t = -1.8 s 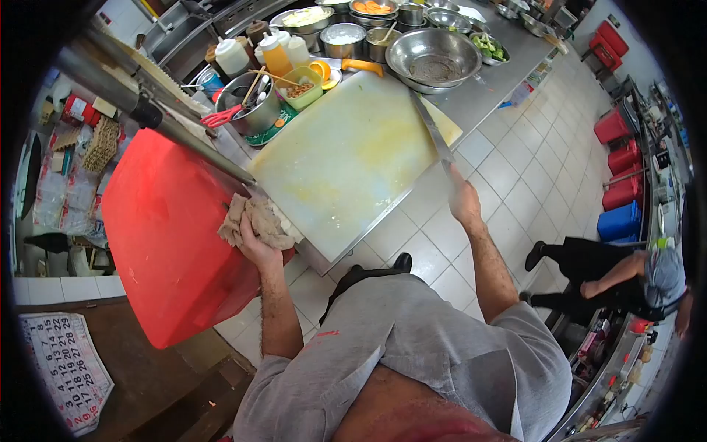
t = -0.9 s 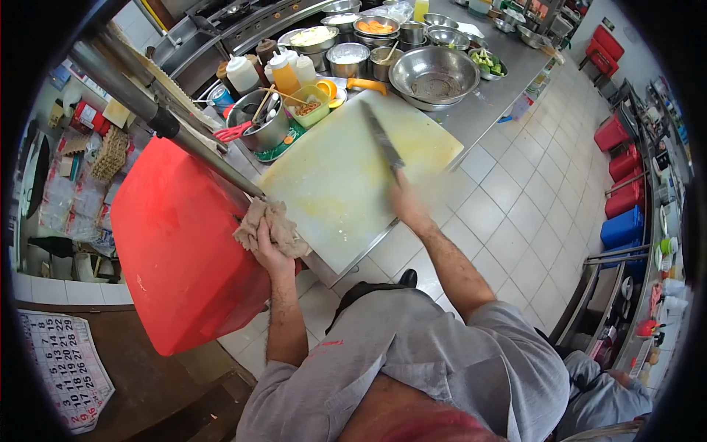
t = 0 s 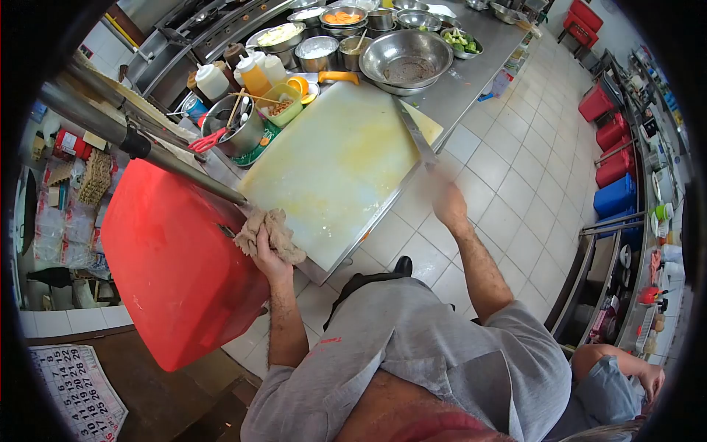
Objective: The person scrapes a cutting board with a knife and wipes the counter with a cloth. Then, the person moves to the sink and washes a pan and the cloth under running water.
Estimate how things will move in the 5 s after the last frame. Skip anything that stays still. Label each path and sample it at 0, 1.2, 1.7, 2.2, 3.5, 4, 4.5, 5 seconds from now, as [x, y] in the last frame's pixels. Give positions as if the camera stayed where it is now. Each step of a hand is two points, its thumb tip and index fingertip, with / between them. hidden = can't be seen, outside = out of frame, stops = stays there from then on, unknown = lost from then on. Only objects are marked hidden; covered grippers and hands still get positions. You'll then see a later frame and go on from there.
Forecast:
large knife with black handle: [420, 141] [430, 148] [428, 151] [369, 161] [356, 164] [381, 154] [372, 175] [455, 133]
beige cloth: [268, 234] [239, 240] [247, 236] [245, 243] [236, 243] [222, 256] [237, 234] [328, 208]
left hand: [261, 229]/[261, 217] [227, 236]/[226, 223] [233, 234]/[231, 220] [233, 242]/[229, 228] [223, 240]/[220, 226] [210, 254]/[212, 238] [222, 232]/[224, 216] [307, 203]/[312, 188]
right hand: [433, 186]/[435, 169] [452, 198]/[451, 179] [451, 203]/[450, 184] [403, 205]/[397, 187] [396, 207]/[390, 188] [404, 201]/[402, 180] [416, 223]/[411, 206] [486, 173]/[484, 157]

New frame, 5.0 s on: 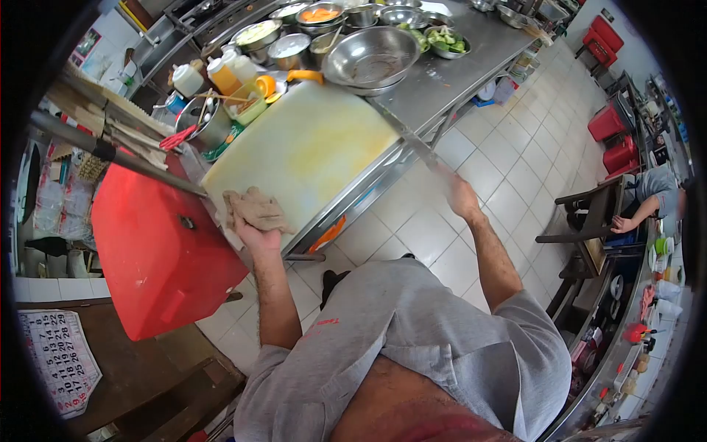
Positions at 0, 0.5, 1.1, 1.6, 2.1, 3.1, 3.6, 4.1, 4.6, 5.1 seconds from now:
large knife with black handle: [411, 138] [468, 97] [472, 68] [485, 83] [539, 116] [327, 136] stops
beige cloth: [256, 211] [432, 118] [489, 88] [472, 60] [452, 72] [451, 66] [447, 59] [502, 30] [504, 24] [468, 28]
left hand: [236, 206]/[243, 192] [428, 108]/[432, 105] [494, 94]/[472, 68] [475, 65]/[449, 44] [448, 69]/[428, 49] [363, 149]/[342, 149] [443, 87]/[431, 81] [468, 67]/[456, 64] [461, 43]/[451, 47] [463, 43]/[456, 47]
right hand: [441, 184]/[442, 166] [479, 156]/[489, 138] [492, 116]/[498, 102] [514, 118]/[511, 103] [573, 150]/[567, 133] [425, 81]/[423, 70] [456, 56]/[450, 49] [510, 32]/[506, 27] [508, 22]/[509, 19] [470, 31]/[463, 27]

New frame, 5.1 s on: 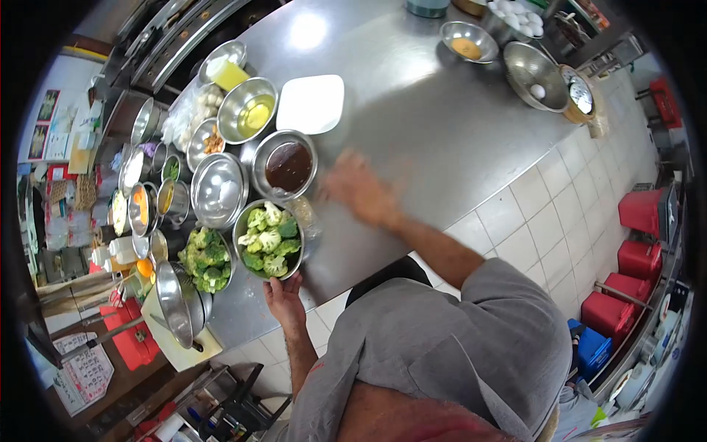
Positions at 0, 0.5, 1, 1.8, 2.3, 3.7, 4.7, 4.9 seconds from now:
beige cloth: [345, 179] [474, 109] [336, 241] [255, 288] [244, 288] [226, 307] [226, 348] [230, 333]
steel colander bowl: [178, 303] [178, 303] [178, 303] [157, 312] [161, 332] stops
steel bowl with food scraps: [205, 306] [205, 306] [205, 306] [205, 306] [205, 306] [261, 373] [266, 339] [269, 340]
left hand: [272, 279]/[273, 270] [274, 280]/[276, 271] [206, 325]/[215, 321] [170, 352]/[172, 357] [178, 349]/[185, 339] [258, 396]/[252, 389] [257, 361]/[249, 351] [260, 364]/[252, 353]
right hand: [341, 191]/[333, 178] [467, 101]/[469, 87] [326, 264]/[316, 252] [261, 290]/[250, 286] [244, 293]/[232, 284] [235, 315]/[221, 300] [230, 348]/[224, 354] [233, 330]/[219, 334]

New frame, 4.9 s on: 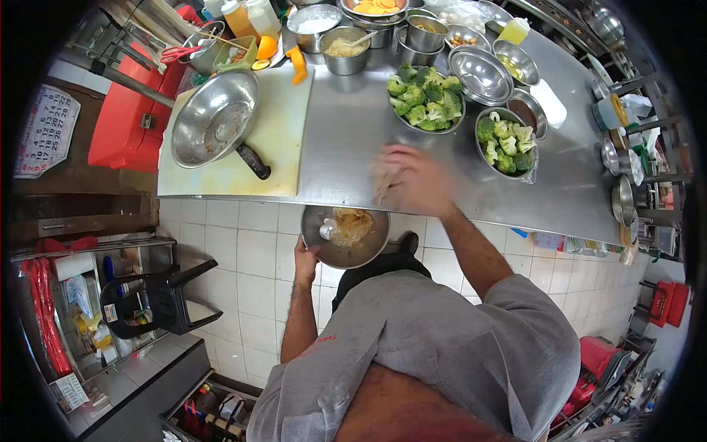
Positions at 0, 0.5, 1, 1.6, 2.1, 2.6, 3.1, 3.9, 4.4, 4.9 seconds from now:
beige cloth: [395, 177] [443, 161] [451, 149] [366, 209] [348, 190] [338, 147] [509, 223] [492, 202] [479, 199] [583, 205]
steel colander bowl: [215, 117] [215, 117] [215, 117] [215, 117] [215, 117] [215, 117] [215, 117] [215, 117] [255, 90] [335, 121]
steel bowl with food scraps: [346, 230] [355, 235] [358, 234] [348, 235] [335, 237] [321, 230] [284, 266] [334, 135] stops
left hand: [319, 249]/[315, 231] [329, 253]/[325, 236] [332, 249]/[329, 231] [321, 247]/[320, 230] [312, 255]/[307, 237] [304, 254]/[297, 237] [266, 299]/[258, 279] [247, 149]/[250, 152] [236, 143]/[236, 138] [293, 168]/[291, 168]
right hand: [397, 178]/[380, 167] [455, 148]/[462, 130] [457, 138]/[463, 122] [376, 207]/[362, 199] [356, 208]/[347, 193] [329, 158]/[324, 149] [507, 230]/[507, 222] [493, 210]/[499, 197] [477, 216]/[481, 199] [579, 210]/[589, 208]

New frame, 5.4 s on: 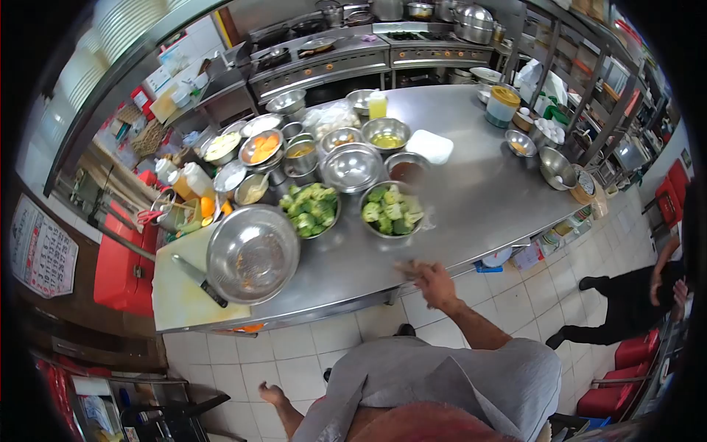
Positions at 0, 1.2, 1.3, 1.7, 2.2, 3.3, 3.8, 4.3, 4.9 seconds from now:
beige cloth: [413, 270] [132, 332] [125, 330] [102, 302] [99, 250] [112, 190] [135, 153] [162, 131] [172, 100]
left hand: [270, 382]/[265, 381] [203, 408]/[206, 409] [195, 403]/[197, 404] [139, 369]/[140, 368] [118, 341]/[120, 340] [113, 243]/[115, 242] [127, 207]/[129, 206] [150, 151]/[152, 150] [165, 108]/[169, 107]
right hand: [419, 281]/[421, 273] [115, 318]/[117, 324] [108, 313]/[110, 320] [91, 288]/[90, 294] [91, 242]/[92, 242] [105, 185]/[109, 181] [130, 146]/[134, 145] [159, 123]/[162, 123] [167, 97]/[170, 97]

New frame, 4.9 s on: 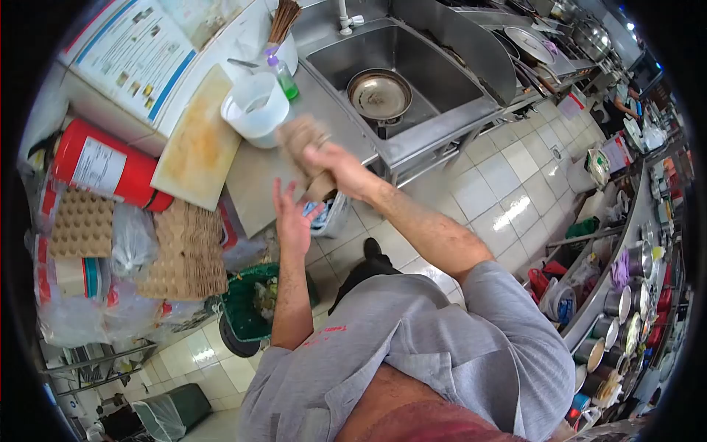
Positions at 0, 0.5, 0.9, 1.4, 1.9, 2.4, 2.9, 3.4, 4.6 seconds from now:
beige cloth: [308, 152] [328, 143] stops
frying pan with black handle: [379, 95] [379, 95] [379, 95] [379, 96] [382, 67] stops
left hand: [290, 197]/[291, 181] [341, 131]/[320, 121] [376, 103]/[358, 88] [392, 141]/[378, 141] [387, 85]/[384, 89] stops
right hand: [315, 150]/[304, 141] [396, 48]/[396, 50] [402, 62]/[404, 66] [411, 127]/[412, 131] [388, 122]/[384, 119] [384, 117]/[379, 114] [400, 112]/[403, 103] [385, 125]/[380, 119] [383, 129]/[383, 126]

